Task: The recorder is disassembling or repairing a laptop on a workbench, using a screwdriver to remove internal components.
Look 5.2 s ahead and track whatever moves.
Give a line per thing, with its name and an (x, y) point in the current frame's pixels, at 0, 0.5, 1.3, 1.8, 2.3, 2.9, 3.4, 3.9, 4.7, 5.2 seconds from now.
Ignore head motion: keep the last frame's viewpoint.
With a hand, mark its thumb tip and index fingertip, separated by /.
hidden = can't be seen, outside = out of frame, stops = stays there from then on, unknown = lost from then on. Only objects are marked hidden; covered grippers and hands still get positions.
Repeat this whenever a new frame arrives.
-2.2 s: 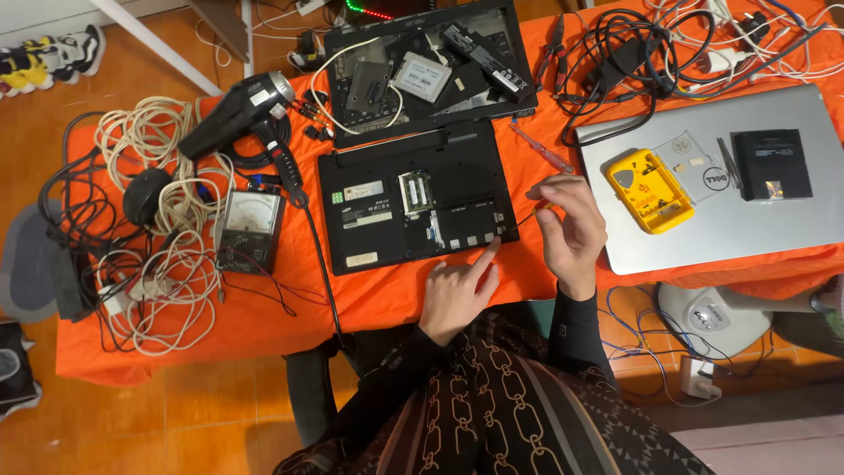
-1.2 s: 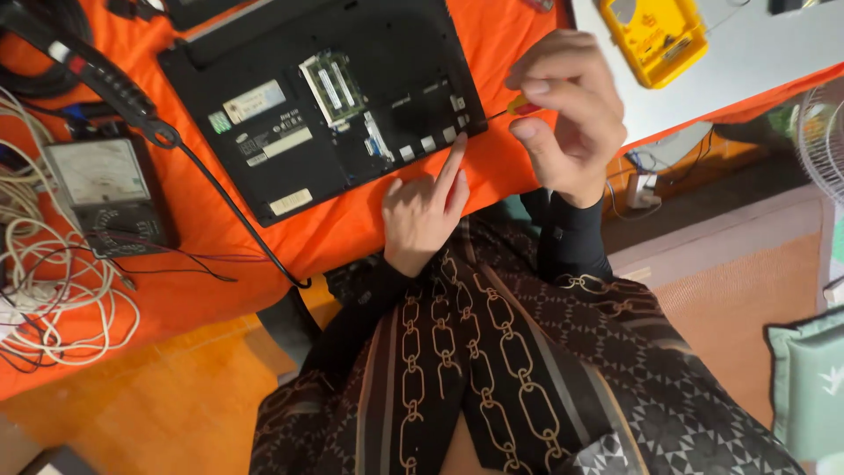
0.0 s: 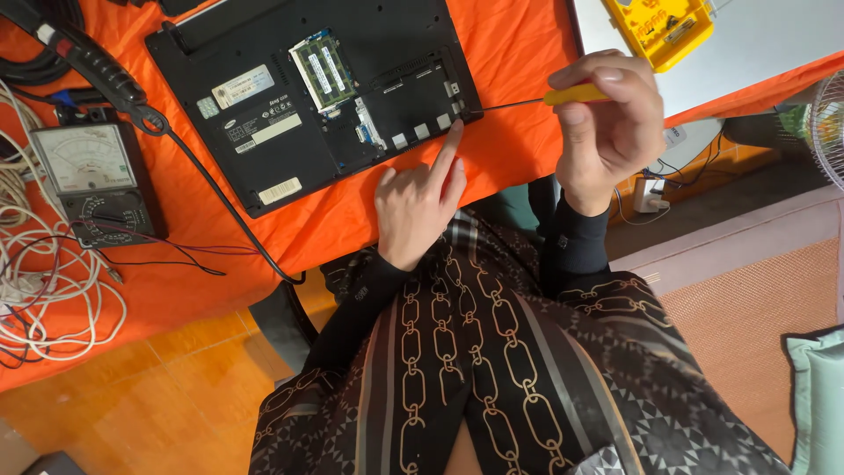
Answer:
yellow and red screwdriver: (547, 99) (548, 102) (553, 106) (654, 95) hidden hidden hidden hidden hidden hidden
left hand: (451, 161)/(456, 124) (454, 161)/(456, 126) (454, 165)/(455, 128) (457, 171)/(462, 132) (479, 168)/(482, 124) (473, 173)/(477, 129) (473, 170)/(476, 125) (472, 161)/(474, 115) (475, 152)/(478, 104) (475, 156)/(473, 114)
right hand: (566, 106)/(606, 73) (556, 105)/(588, 75) (563, 108)/(594, 83) (699, 86)/(749, 64) outside outside outside outside unknown

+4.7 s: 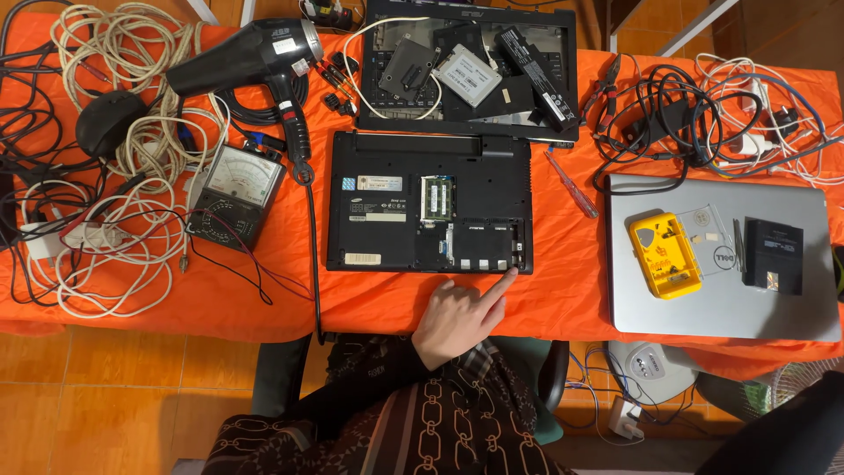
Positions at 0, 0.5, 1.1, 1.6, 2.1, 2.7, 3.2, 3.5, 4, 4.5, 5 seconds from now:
yellow and red screwdriver: hidden hidden (588, 272) (584, 274) (584, 275) (579, 275) (578, 275) (579, 275) (566, 267) stops

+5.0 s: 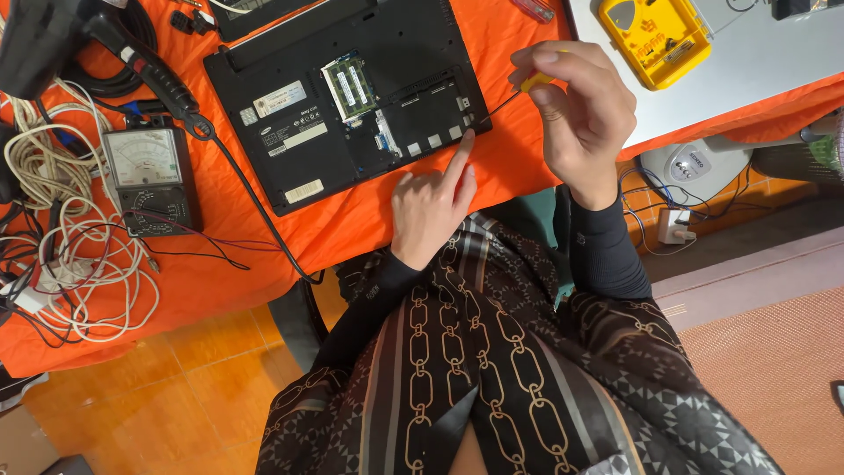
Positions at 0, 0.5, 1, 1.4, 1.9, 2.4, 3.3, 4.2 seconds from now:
yellow and red screwdriver: (524, 88) (515, 89) (515, 84) (530, 85) (527, 93) (525, 95) (517, 78) (485, 60)
left hand: (464, 167)/(469, 131) (465, 163)/(464, 124) (501, 212)/(472, 135) (490, 204)/(470, 148) (487, 206)/(468, 158) (487, 206)/(470, 159) (483, 204)/(466, 166) (484, 200)/(465, 153)
right hand: (532, 80)/(540, 57) (508, 83)/(531, 65) (511, 82)/(527, 52) (519, 76)/(550, 47) (510, 93)/(545, 63) (507, 92)/(542, 60) (506, 76)/(532, 36) (466, 75)/(478, 23)

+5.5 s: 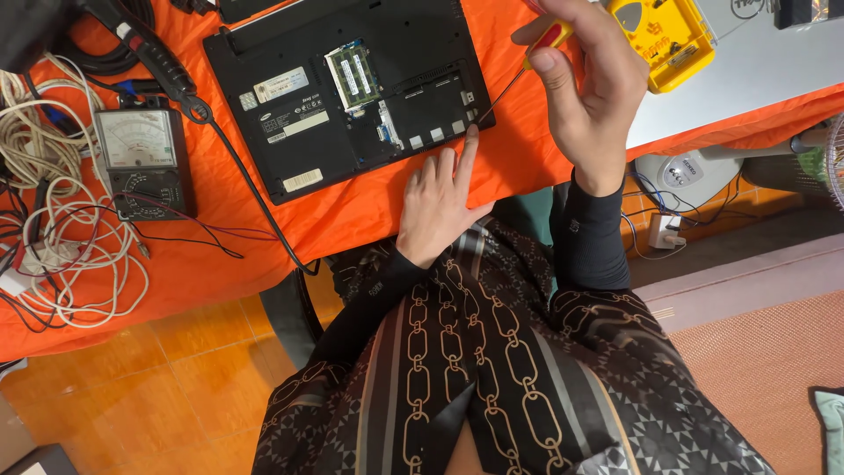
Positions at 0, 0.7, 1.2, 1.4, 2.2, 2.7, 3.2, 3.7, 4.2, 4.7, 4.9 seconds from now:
yellow and red screwdriver: (527, 65) (532, 70) (531, 72) (532, 73) (545, 63) (519, 86) (510, 79) (522, 75) (518, 85) (527, 84) (529, 93)
left hand: (490, 202)/(469, 129) (490, 202)/(469, 129) (490, 203)/(469, 130) (489, 203)/(469, 130) (488, 204)/(467, 131) (465, 146)/(453, 91) (468, 138)/(471, 98) (466, 138)/(471, 99) (464, 140)/(469, 99) (470, 133)/(470, 94) (473, 134)/(474, 96)
right hand: (532, 48)/outside (536, 59)/(554, 15) (535, 65)/(553, 24) (534, 65)/(552, 23) (563, 43)/(575, 10) (529, 72)/(526, 57) (519, 63)/(515, 41) (517, 83)/(528, 51) (533, 92)/(564, 61) (556, 73)/(586, 57) (535, 89)/(564, 68)

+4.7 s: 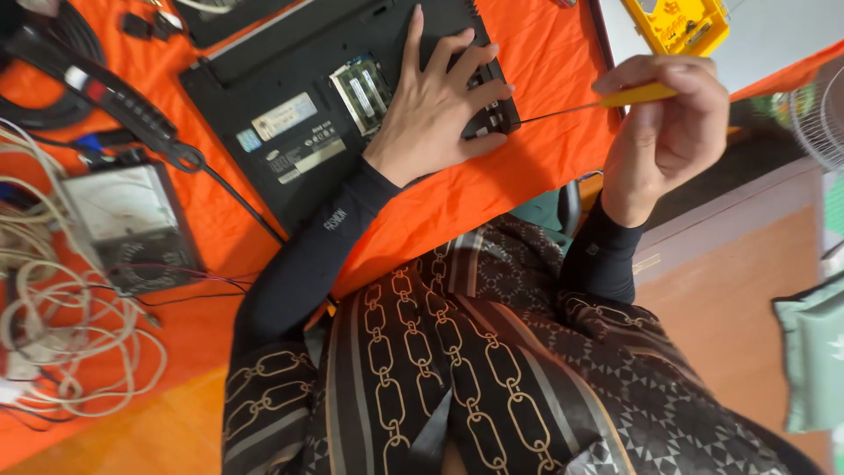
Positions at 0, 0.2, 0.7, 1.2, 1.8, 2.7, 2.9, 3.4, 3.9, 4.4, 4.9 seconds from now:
yellow and red screwdriver: (604, 103) (611, 114) (632, 100) (617, 97) (583, 124) (589, 118) (595, 122) (604, 120) (592, 121) stops
left hand: (500, 139)/(498, 98) (504, 141)/(504, 100) (515, 130)/(516, 82) (516, 138)/(513, 88) (511, 145)/(506, 97) (506, 145)/(505, 91) (503, 149)/(504, 97) (507, 145)/(507, 91) (504, 138)/(505, 84) stops
right hand: (645, 94)/(673, 73) (618, 110)/(654, 88) (634, 96)/(664, 76) (627, 93)/(648, 66) (597, 123)/(602, 102) (594, 120)/(626, 92) (585, 122)/(630, 101) (596, 122)/(639, 93) (594, 120)/(643, 91) (599, 124)/(640, 97) (591, 123)/(637, 91)

